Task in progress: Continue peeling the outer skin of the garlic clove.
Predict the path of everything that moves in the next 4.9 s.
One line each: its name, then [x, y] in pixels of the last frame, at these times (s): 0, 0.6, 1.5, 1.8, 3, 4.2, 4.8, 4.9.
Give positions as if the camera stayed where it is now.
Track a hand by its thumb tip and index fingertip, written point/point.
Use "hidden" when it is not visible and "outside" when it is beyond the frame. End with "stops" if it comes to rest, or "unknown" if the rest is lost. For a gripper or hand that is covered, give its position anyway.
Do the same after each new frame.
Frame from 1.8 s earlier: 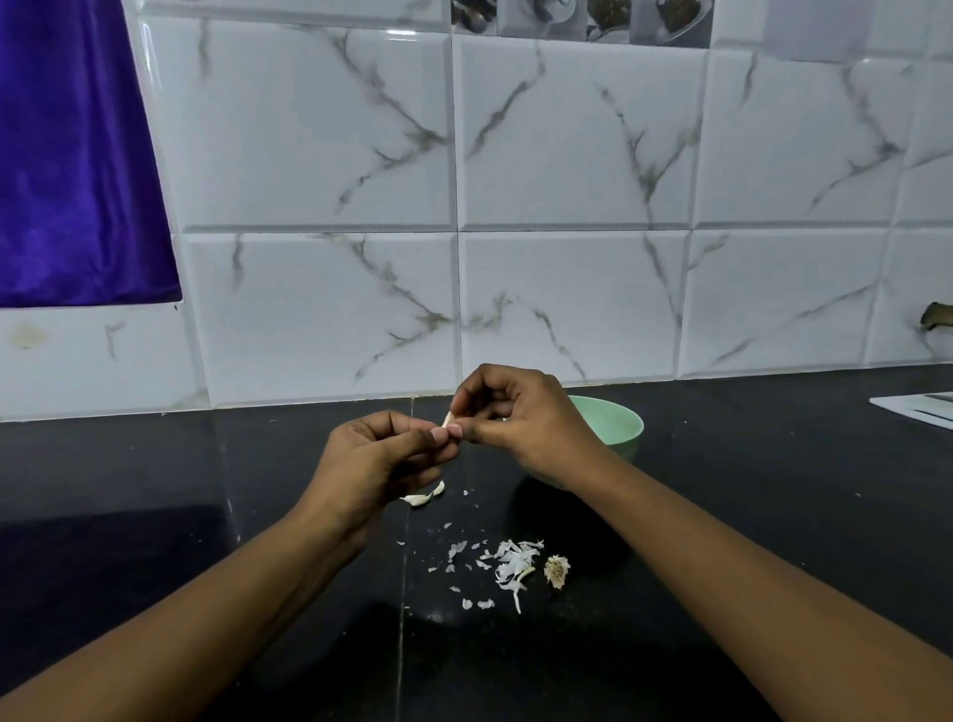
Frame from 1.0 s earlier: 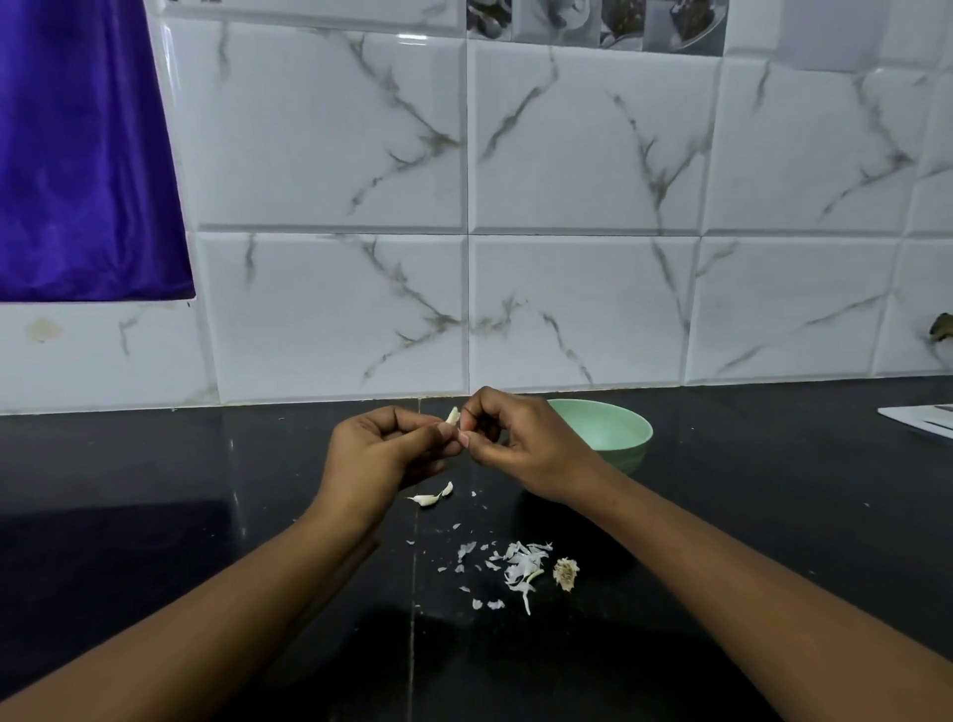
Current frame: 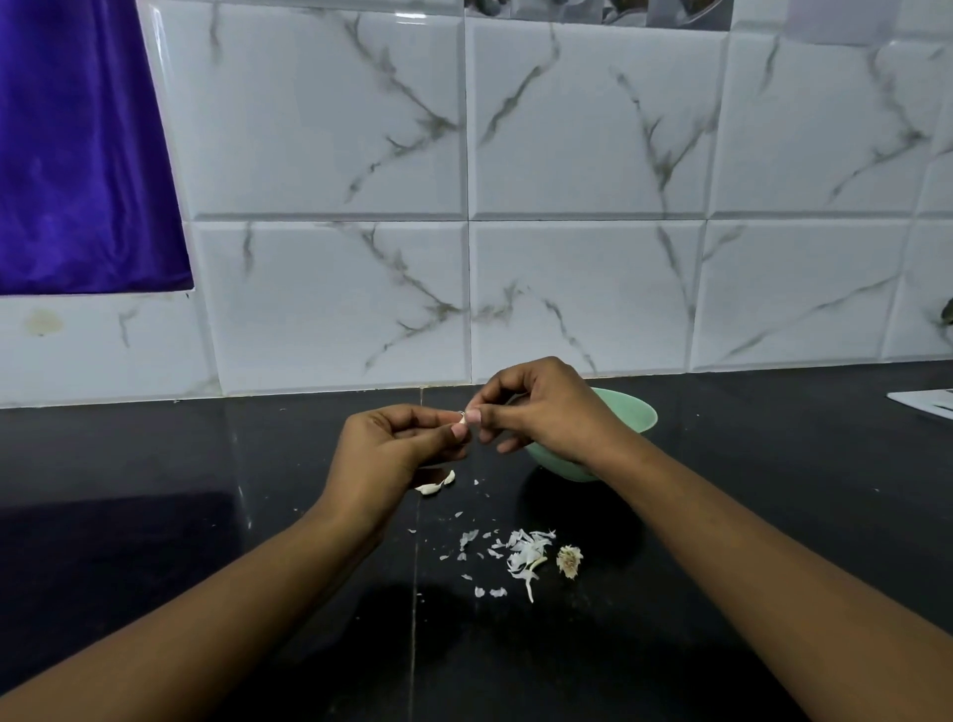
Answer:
right hand: [464, 413]/[467, 415] [463, 412]/[469, 417] [486, 439]/[486, 430] [473, 420]/[468, 406] [465, 425]/[470, 428] [471, 421]/[463, 408] [457, 413]/[464, 428] [461, 409]/[465, 425]

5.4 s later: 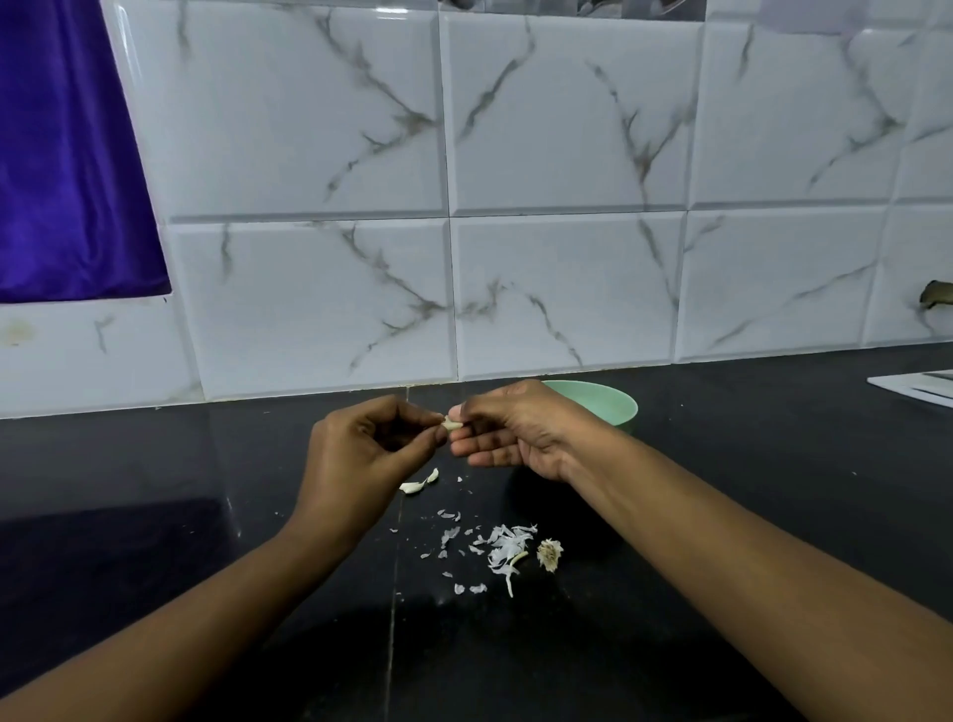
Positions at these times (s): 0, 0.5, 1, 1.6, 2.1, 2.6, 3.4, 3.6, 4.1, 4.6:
left hand: [446, 434]/[443, 426] [437, 421]/[429, 410] [425, 417]/[435, 419] [436, 427]/[439, 425] [438, 428]/[440, 419] [430, 420]/[434, 429] [433, 412]/[448, 425] [435, 411]/[449, 431] [438, 419]/[448, 430] [427, 412]/[427, 425]
right hand: [444, 416]/[446, 426] [457, 425]/[466, 434] [476, 424]/[456, 423] [440, 419]/[447, 420] [443, 425]/[452, 432] [475, 452]/[482, 450] [466, 445]/[466, 437] [440, 426]/[448, 414] [439, 424]/[441, 419] [436, 420]/[443, 421]

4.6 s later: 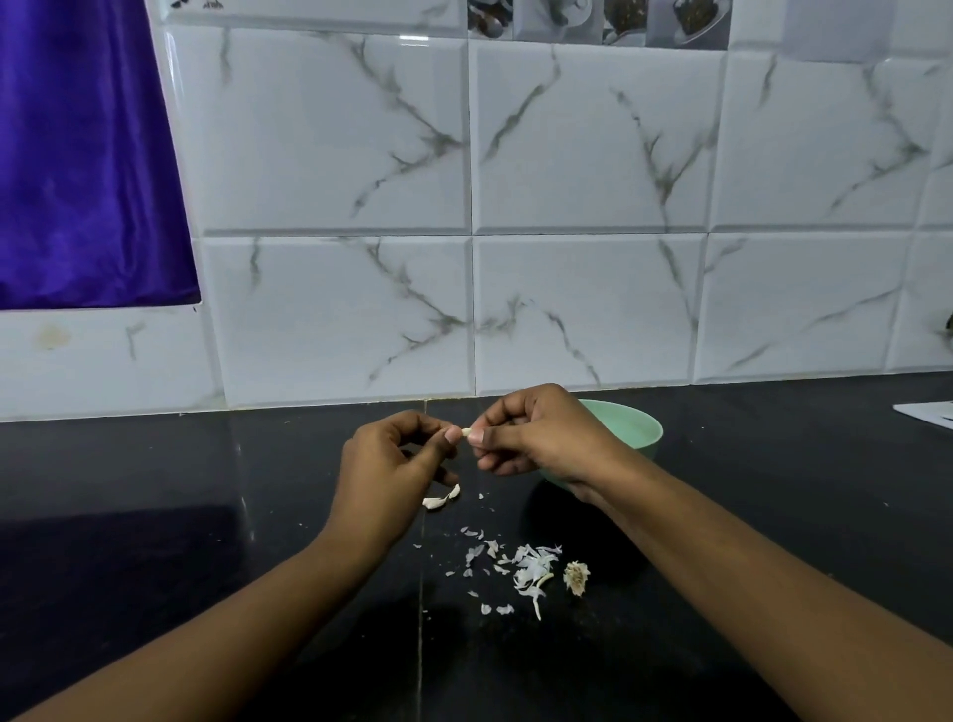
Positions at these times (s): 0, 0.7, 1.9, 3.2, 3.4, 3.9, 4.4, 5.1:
left hand: [456, 429]/[456, 441] [445, 425]/[454, 443] [446, 424]/[450, 438] [459, 434]/[463, 423] [465, 441]/[467, 438] [453, 438]/[454, 449] stops

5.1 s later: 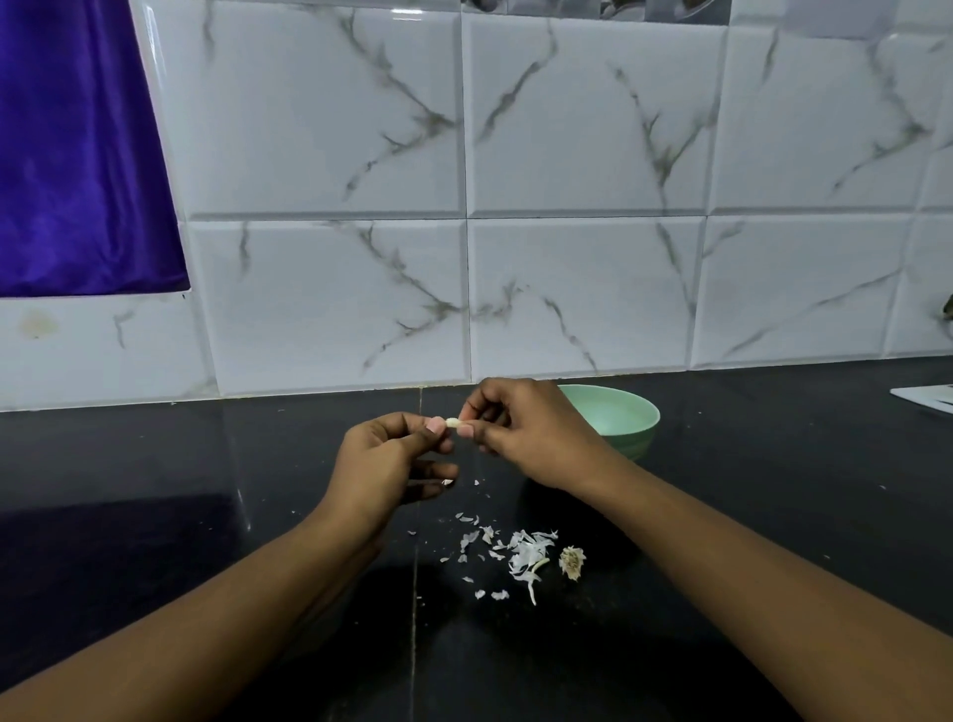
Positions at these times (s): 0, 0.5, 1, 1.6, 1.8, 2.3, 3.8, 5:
garlic clove: [453, 423] [456, 421] [468, 412] [479, 405] [482, 403] [466, 419] [458, 417] [479, 414]
left hand: [444, 420]/[448, 432] [443, 422]/[447, 426] [422, 409]/[428, 418] [479, 463]/[482, 444] [489, 459]/[484, 473] [460, 418]/[466, 420] [448, 422]/[452, 429] [467, 441]/[449, 427]
right hand: [457, 426]/[461, 426] [461, 423]/[467, 428] [471, 414]/[477, 417] [482, 416]/[484, 404] [482, 416]/[487, 401] [458, 429]/[471, 416] [456, 431]/[461, 413] [476, 422]/[469, 407]

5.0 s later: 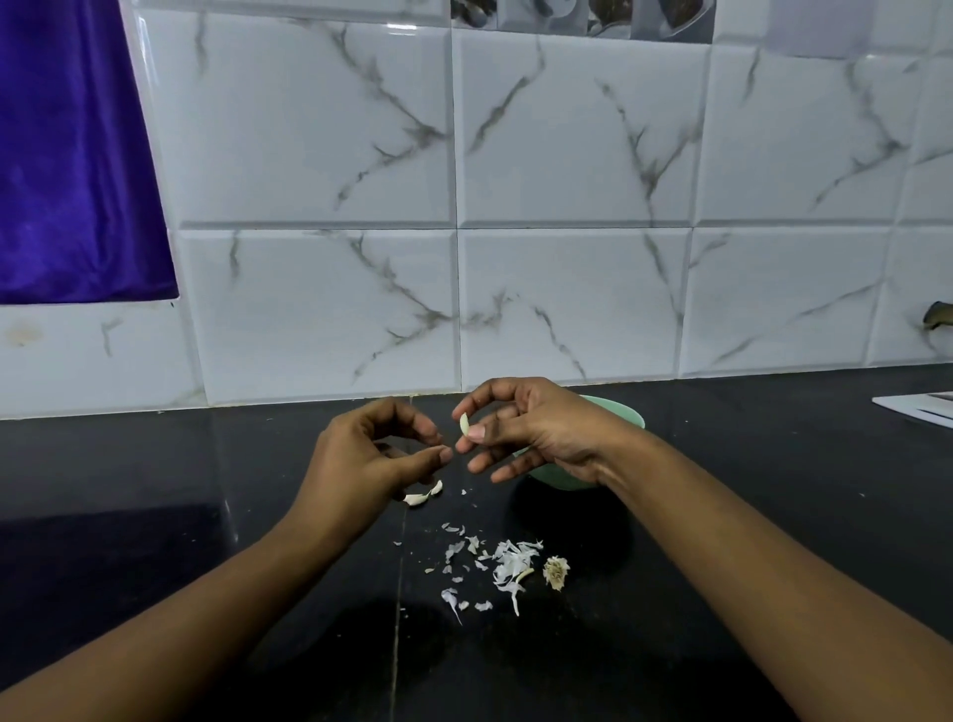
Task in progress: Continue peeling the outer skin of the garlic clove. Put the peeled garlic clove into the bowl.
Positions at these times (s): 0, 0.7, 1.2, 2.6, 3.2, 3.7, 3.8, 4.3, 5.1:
garlic clove: [465, 424] [456, 446] [455, 438] [453, 434] [444, 437] [443, 437] [449, 436] [450, 439] [507, 395]
left hand: [452, 452]/[434, 438] [455, 457]/[446, 444] [448, 438]/[440, 443] [435, 415]/[452, 450] [434, 424]/[441, 452] [435, 422]/[444, 450] [439, 424]/[448, 451] [439, 435]/[444, 449] [433, 465]/[453, 441]
right hand: [461, 432]/[454, 418] [454, 441]/[453, 437] [455, 435]/[451, 427] [456, 436]/[448, 423] [444, 439]/[437, 410] [444, 439]/[449, 439] [452, 432]/[448, 438] [469, 427]/[474, 444] [516, 401]/[506, 397]

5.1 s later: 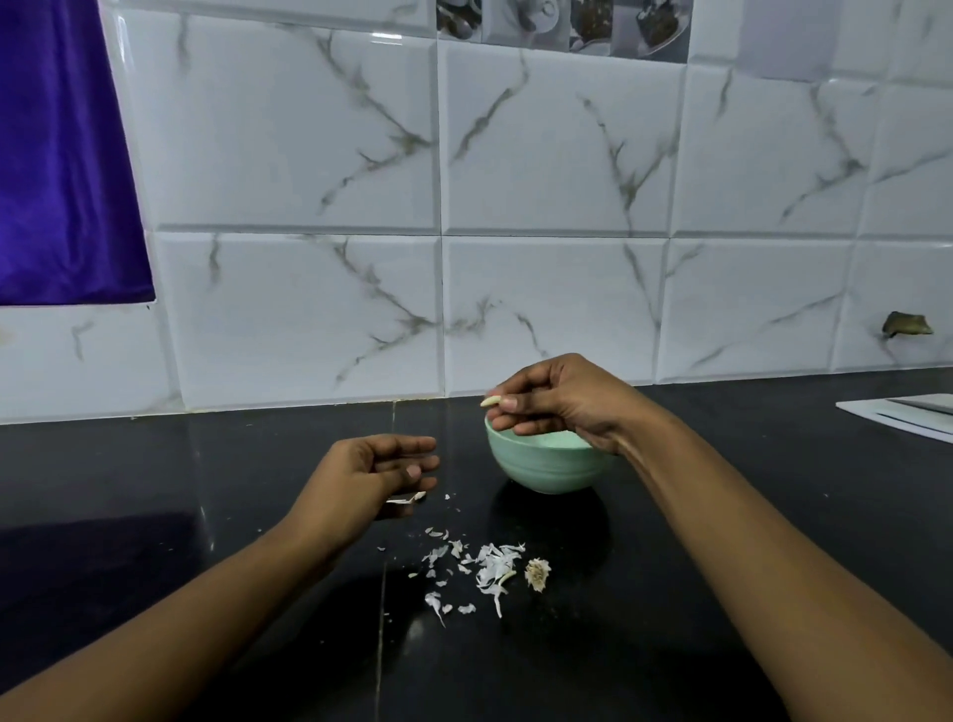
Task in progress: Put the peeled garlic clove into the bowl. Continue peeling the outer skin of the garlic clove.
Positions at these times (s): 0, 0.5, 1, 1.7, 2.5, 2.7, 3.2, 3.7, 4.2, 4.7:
small garlic clove: [418, 496] [418, 496] [423, 486] [429, 472] [427, 454] [428, 466] [438, 470] [436, 456] [435, 442] [433, 427]
left hand: [417, 470]/[438, 446] [408, 475]/[421, 459] [388, 442]/[392, 456] [423, 469]/[425, 474] [419, 457]/[426, 465] [417, 464]/[422, 476] [413, 470]/[421, 478] [414, 521]/[415, 513] [417, 519]/[414, 515] [427, 440]/[427, 426]
right hand: [499, 407]/[490, 402] [563, 382]/[550, 368] [444, 488]/[418, 490] [423, 489]/[431, 468] [430, 458]/[428, 454] [431, 467]/[427, 466] [441, 476]/[436, 464] [461, 470]/[453, 467] [468, 484]/[456, 486] [439, 427]/[436, 417]

